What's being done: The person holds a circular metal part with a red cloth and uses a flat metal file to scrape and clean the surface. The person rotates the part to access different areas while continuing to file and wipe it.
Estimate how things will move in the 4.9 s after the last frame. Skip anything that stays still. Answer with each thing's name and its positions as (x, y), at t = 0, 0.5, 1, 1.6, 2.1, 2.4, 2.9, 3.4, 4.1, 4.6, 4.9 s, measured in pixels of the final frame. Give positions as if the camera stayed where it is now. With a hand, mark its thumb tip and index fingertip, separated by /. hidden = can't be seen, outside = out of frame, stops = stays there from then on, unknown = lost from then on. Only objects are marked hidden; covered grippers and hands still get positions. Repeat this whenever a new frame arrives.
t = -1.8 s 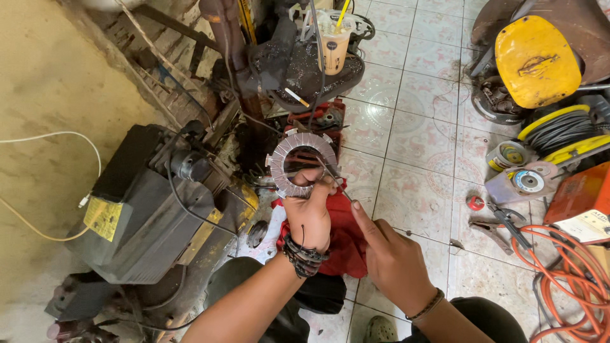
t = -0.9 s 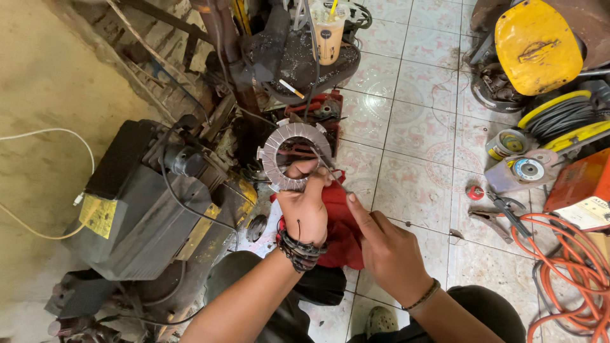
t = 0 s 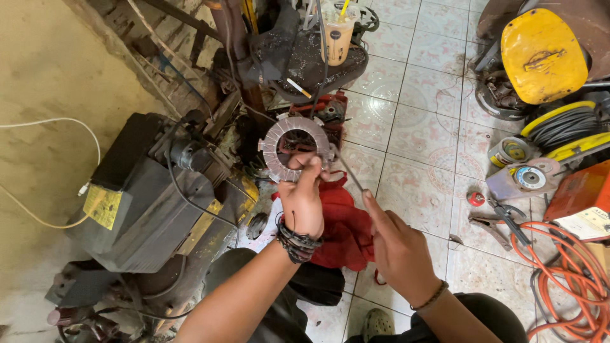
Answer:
ring-shaped clutch plate: (296, 150) (302, 148) (309, 153) (305, 153) (303, 151) (299, 154) (305, 155) (311, 158) (298, 145) (312, 144) (314, 149)
flat metal file (hacksaw blade): (360, 186) (360, 185) (352, 187) (350, 187) (350, 187) (348, 189) (348, 187) (348, 182) (367, 178) (364, 180) (362, 183)
left hand: (318, 160)/(316, 171) (313, 160)/(314, 170) (323, 163)/(323, 173) (319, 164)/(322, 174) (316, 162)/(320, 172) (313, 164)/(315, 176) (319, 165)/(320, 175) (325, 168)/(327, 181) (313, 156)/(309, 180) (336, 169)/(335, 186) (331, 166)/(334, 165)
right hand: (382, 230)/(368, 196) (380, 226)/(368, 195) (376, 227)/(359, 195) (375, 228)/(359, 196) (374, 227)/(358, 196) (375, 228)/(355, 198) (373, 225)/(355, 195) (372, 222)/(353, 191) (386, 220)/(375, 189) (386, 223)/(372, 190) (383, 225)/(369, 192)

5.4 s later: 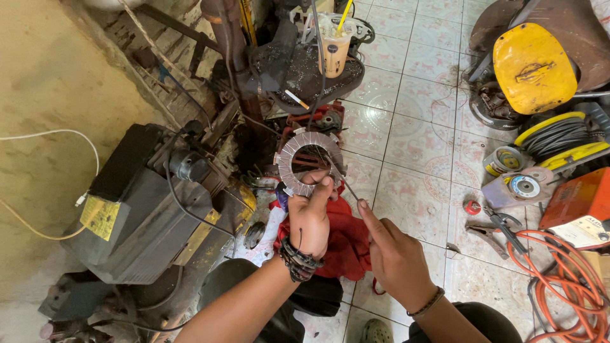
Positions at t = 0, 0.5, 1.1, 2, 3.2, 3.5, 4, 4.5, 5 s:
ring-shaped clutch plate: (311, 164) (303, 159) (317, 169) (323, 171) (311, 168) (312, 168) (311, 169) (312, 168) (307, 165)
left hand: (326, 179)/(332, 182) (321, 174)/(325, 182) (333, 183)/(335, 191) (338, 187)/(342, 192) (329, 183)/(333, 191) (328, 184)/(333, 188) (329, 184)/(334, 191) (328, 184)/(333, 190) (324, 181)/(322, 187)

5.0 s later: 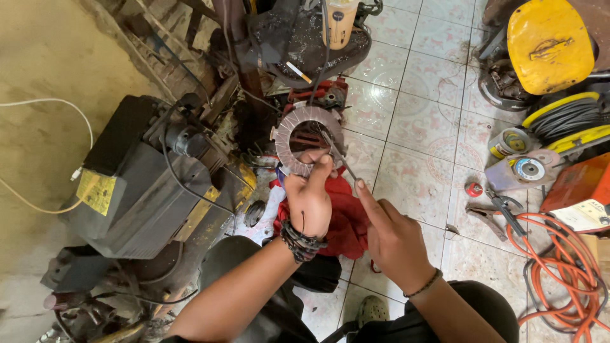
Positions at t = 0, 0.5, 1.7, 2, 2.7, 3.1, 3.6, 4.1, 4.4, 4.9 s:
ring-shaped clutch plate: (309, 141) (318, 145) (319, 148) (322, 149) (292, 120) (324, 139) (315, 131) (308, 131) (305, 133) (302, 133)
flat metal file (hacksaw blade): (355, 177) (357, 176) (356, 172) (352, 170) (382, 173) (370, 174) (366, 171) (358, 174) stops
left hand: (326, 159)/(324, 164) (333, 162)/(331, 166) (336, 163)/(331, 168) (339, 164)/(337, 168) (307, 138)/(312, 141) (332, 152)/(336, 150) (331, 150)/(337, 170) (326, 149)/(329, 146) (323, 149)/(328, 150) (321, 149)/(324, 149)
right hand: (379, 218)/(357, 184) (380, 217)/(361, 182) (378, 213)/(358, 176) (375, 210)/(354, 175) (402, 217)/(391, 184) (401, 207)/(378, 183) (383, 215)/(374, 179) (378, 217)/(365, 183) stops

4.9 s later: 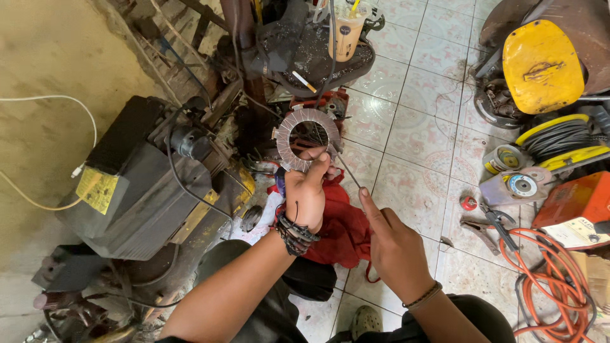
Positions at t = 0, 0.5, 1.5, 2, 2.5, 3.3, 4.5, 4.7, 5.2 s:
ring-shaped clutch plate: (308, 140) (324, 149) (309, 139) (320, 148) (315, 148) (318, 149) (305, 138) stops
left hand: (326, 156)/(328, 156) (339, 166)/(339, 172) (326, 155)/(328, 160) (336, 164)/(338, 172) (331, 163)/(336, 165) (335, 166)/(340, 175) (322, 154)/(328, 172) (325, 156)/(329, 159) (324, 157)/(328, 179)

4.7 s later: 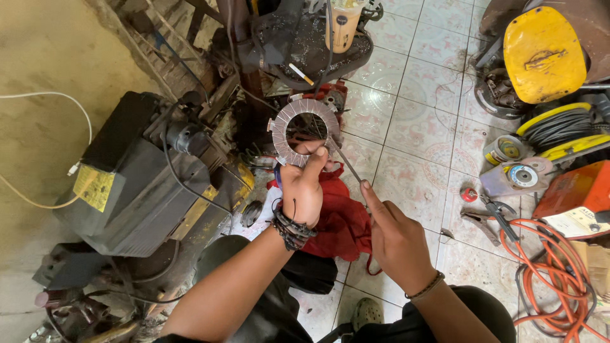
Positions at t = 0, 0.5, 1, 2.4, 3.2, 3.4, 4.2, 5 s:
ring-shaped clutch plate: (305, 132) (304, 135) (313, 136) (377, 183) (350, 137) (345, 135) (344, 135) (336, 130)
flat metal file (hacksaw blade): (359, 178) (355, 180) (356, 172) (419, 175) (384, 179) (376, 178) (373, 182) (372, 182)
left hand: (322, 149)/(327, 152) (322, 150)/(326, 172) (331, 147)/(332, 149) (372, 203)/(375, 199) (344, 165)/(346, 175) (339, 163)/(343, 172) (340, 161)/(345, 169) (337, 154)/(340, 166)
right hand: (379, 218)/(366, 187) (379, 219)/(361, 189) (381, 214)/(359, 180) (403, 199)/(432, 163) (403, 213)/(391, 184) (397, 213)/(383, 185) (400, 218)/(380, 187) (400, 223)/(382, 189)

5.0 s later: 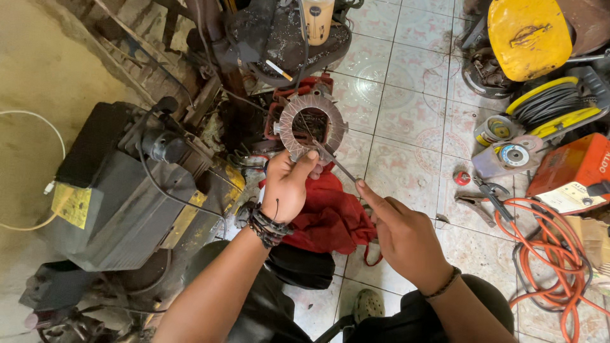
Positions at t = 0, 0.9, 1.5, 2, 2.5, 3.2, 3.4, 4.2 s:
ring-shaped clutch plate: (312, 128) (288, 116) (360, 168) (355, 176) (333, 157) (317, 147) (319, 144) (305, 135)
flat metal file (hacksaw blade): (353, 178) (371, 175) (418, 157) (411, 158) (384, 162) (362, 175) (357, 176) (345, 173)
left hand: (314, 152)/(319, 164) (294, 143)/(300, 149) (371, 197)/(374, 194) (366, 197)/(373, 193) (341, 187)/(344, 195) (330, 177)/(330, 193) (333, 173)/(335, 184) (319, 159)/(324, 178)
right hand: (385, 218)/(362, 185) (405, 209)/(377, 181) (401, 188)/(433, 153) (397, 188)/(425, 151) (385, 198)/(394, 159) (374, 204)/(368, 168) (370, 206)/(363, 170) (366, 209)/(351, 176)

